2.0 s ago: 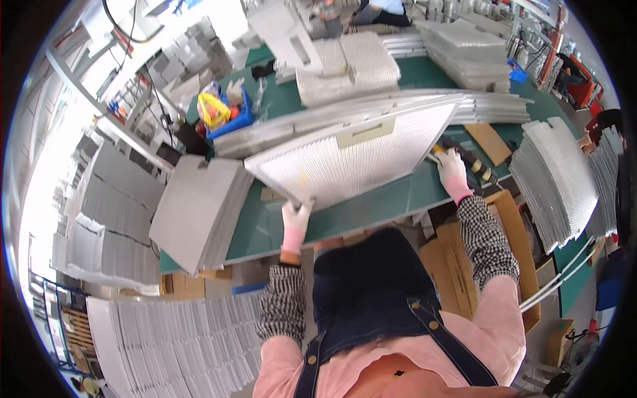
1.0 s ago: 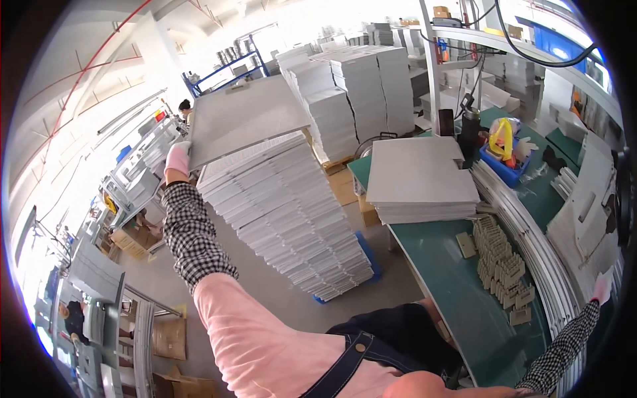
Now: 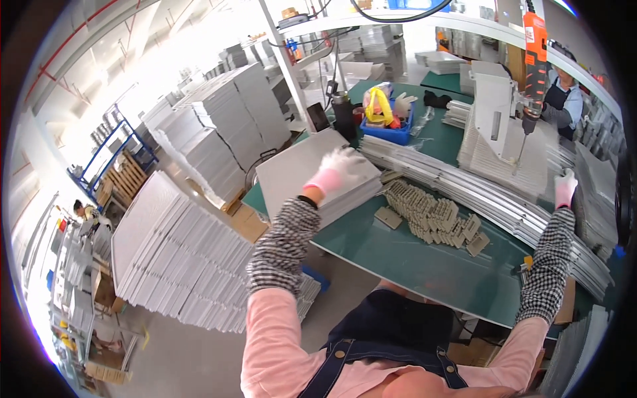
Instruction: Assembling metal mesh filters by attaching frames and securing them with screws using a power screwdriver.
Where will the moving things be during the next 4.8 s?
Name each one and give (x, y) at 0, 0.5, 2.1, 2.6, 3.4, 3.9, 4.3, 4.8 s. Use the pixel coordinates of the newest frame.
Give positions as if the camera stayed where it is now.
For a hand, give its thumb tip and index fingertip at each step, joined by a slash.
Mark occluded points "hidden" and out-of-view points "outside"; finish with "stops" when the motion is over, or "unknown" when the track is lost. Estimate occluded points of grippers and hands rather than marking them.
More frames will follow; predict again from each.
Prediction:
notched metal mesh sheets: (513, 149) (497, 153) (414, 299) (425, 300) (416, 280) (413, 290) stops
left hand: (359, 179)/(361, 158) (358, 185)/(364, 164) (385, 238)/(396, 225) (380, 236)/(390, 226) (377, 220)/(384, 208) (377, 219)/(395, 218) (362, 216)/(387, 220) (373, 229)/(383, 225)
right hand: (559, 175)/(565, 168) (531, 187)/(543, 172) (464, 320)/(465, 306) (464, 324)/(465, 311) unknown

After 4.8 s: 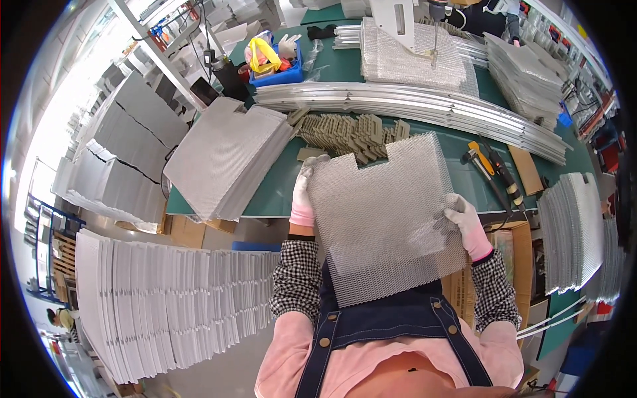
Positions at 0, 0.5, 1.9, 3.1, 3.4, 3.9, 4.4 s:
notched metal mesh sheets: (380, 214) (382, 215) (402, 254) (395, 237) stops
beige handle plate: hidden hidden (426, 148) (407, 159) (405, 172) (396, 169) (394, 175)
left hand: (309, 169)/(318, 160) (307, 172)/(318, 163) (334, 231)/(339, 230) (337, 189)/(344, 183) (335, 182)/(338, 167) (379, 187)/(369, 174) (379, 192)/(369, 174)
right hand: (447, 211)/(442, 199) (440, 206)/(434, 194) (452, 248)/(443, 234) (417, 161)/(417, 165) (416, 168)/(411, 169) (406, 169)/(406, 172) (402, 173)/(395, 166)

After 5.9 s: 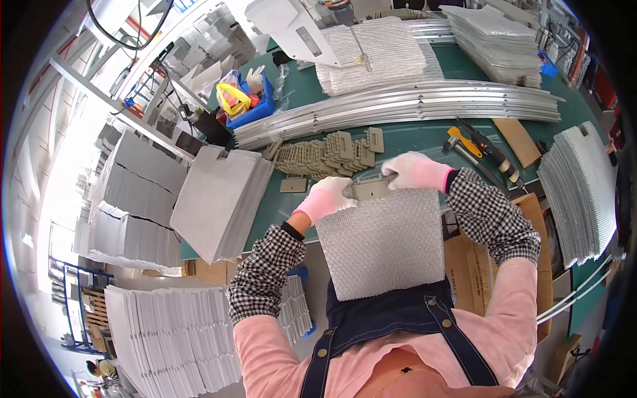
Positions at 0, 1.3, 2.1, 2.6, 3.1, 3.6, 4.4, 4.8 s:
notched metal mesh sheets: (382, 244) (382, 287) (384, 233) (380, 231) (380, 233) (379, 240) (372, 253) (375, 255)
beige handle plate: (371, 190) hidden (370, 200) (371, 198) (372, 192) (375, 206) (377, 220) (378, 221)
aluminum frame strip: hidden hidden (438, 101) (445, 99) (493, 98) (373, 160) (325, 216) (348, 213)
left hand: (358, 206)/(350, 189) (296, 303)/(293, 295) (300, 222)/(301, 209) (300, 222)/(301, 205) (311, 202)/(318, 196) (306, 214)/(315, 209) (326, 223)/(320, 206) (318, 237)/(314, 225)
right hand: (391, 190)/(386, 178) (370, 226)/(352, 200) (437, 104)/(438, 103) (442, 99)/(437, 92) (528, 106)/(533, 101) (420, 161)/(421, 153) (357, 218)/(357, 210) (398, 207)/(391, 199)

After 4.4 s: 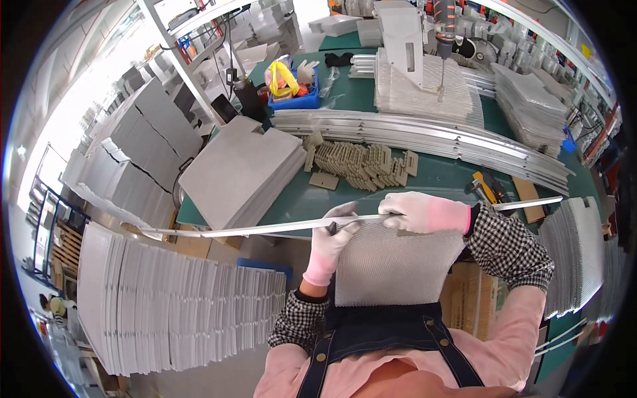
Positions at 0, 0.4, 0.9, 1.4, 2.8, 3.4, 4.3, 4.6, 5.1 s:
notched metal mesh sheets: (393, 264) (397, 265) (393, 261) (396, 257) (400, 255) (390, 244) (462, 198) (457, 205) (468, 137)
beige handle plate: (413, 232) (414, 233) (400, 232) (390, 226) (367, 220) (372, 204) (503, 149) (497, 160) (526, 82)
aluminum frame strip: (358, 218) (383, 221) (387, 220) (406, 212) (398, 201) (385, 187) (502, 126) (495, 138) (510, 40)
left hand: (358, 225)/(353, 209) (348, 237)/(345, 224) (326, 237)/(320, 219) (303, 247)/(305, 240) (320, 212)/(320, 204) (304, 204)/(304, 197) (374, 207)/(370, 208) (359, 244)/(359, 243) (341, 209)/(345, 198)
right hand: (390, 228)/(389, 220) (430, 226)/(423, 218) (461, 220)/(463, 215) (442, 217)/(443, 211) (439, 215)/(442, 213) (435, 255)/(432, 253) (501, 244)/(496, 235) (497, 250)/(493, 244) (532, 213)/(525, 201)

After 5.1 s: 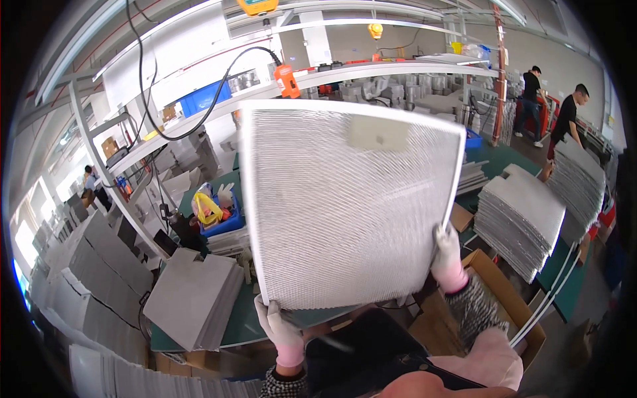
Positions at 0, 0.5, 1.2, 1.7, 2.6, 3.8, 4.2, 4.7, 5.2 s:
notched metal mesh sheets: (348, 207) (343, 315) (325, 334) (326, 337) (295, 356) (340, 317) (332, 323) (343, 325) (361, 319)
beige handle plate: (378, 134) (284, 323) (276, 348) (269, 368) outside (375, 353) (367, 354) (374, 357) (375, 361)
aluminum frame strip: (353, 108) (270, 301) (241, 336) (260, 373) outside (380, 356) (372, 355) (377, 360) (374, 365)
left hand: (275, 304)/(276, 295) (326, 369)/(327, 361) (319, 284)/(308, 278) (335, 289)/(333, 283) (265, 315)/(260, 312) (269, 290)/(252, 266) (315, 274)/(302, 267) (320, 296)/(313, 291) (330, 291)/(318, 287)
right hand: (436, 227)/(429, 222) (348, 266)/(346, 260) (354, 273)/(359, 268) (359, 275)/(367, 273) (391, 356)/(382, 349) (346, 254)/(347, 254) (325, 268)/(327, 267) (368, 267)/(368, 263) (377, 273)/(371, 262)

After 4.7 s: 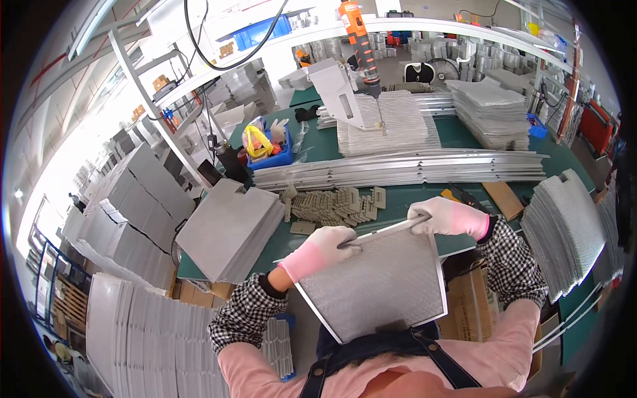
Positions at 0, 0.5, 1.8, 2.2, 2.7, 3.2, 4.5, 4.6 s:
notched metal mesh sheets: (373, 284) (392, 282) (381, 286) (381, 289) (376, 289) (304, 218) (278, 224) (273, 227)
beige handle plate: (391, 326) (390, 330) (379, 324) (381, 325) hidden hidden (240, 237) (237, 240)
aluminum frame strip: (393, 330) (388, 335) (374, 328) (375, 329) (381, 331) (221, 236) stops
small hammer: (459, 219) (459, 219) (459, 219) (459, 219) (459, 219) (457, 213) (362, 134) (401, 176)
left hand: (359, 248)/(353, 240) (370, 245)/(360, 237) (348, 260)/(340, 248) (334, 266)/(329, 263) (322, 265)/(322, 259) (337, 162)/(333, 164) (360, 182)/(339, 181) (357, 188)/(338, 188)
right hand: (415, 230)/(415, 225) (421, 238)/(418, 225) (380, 259)/(359, 243) (375, 259)/(352, 248) (348, 272)/(334, 249) (434, 185)/(439, 179) (373, 148)/(372, 136) (407, 182)/(407, 174)

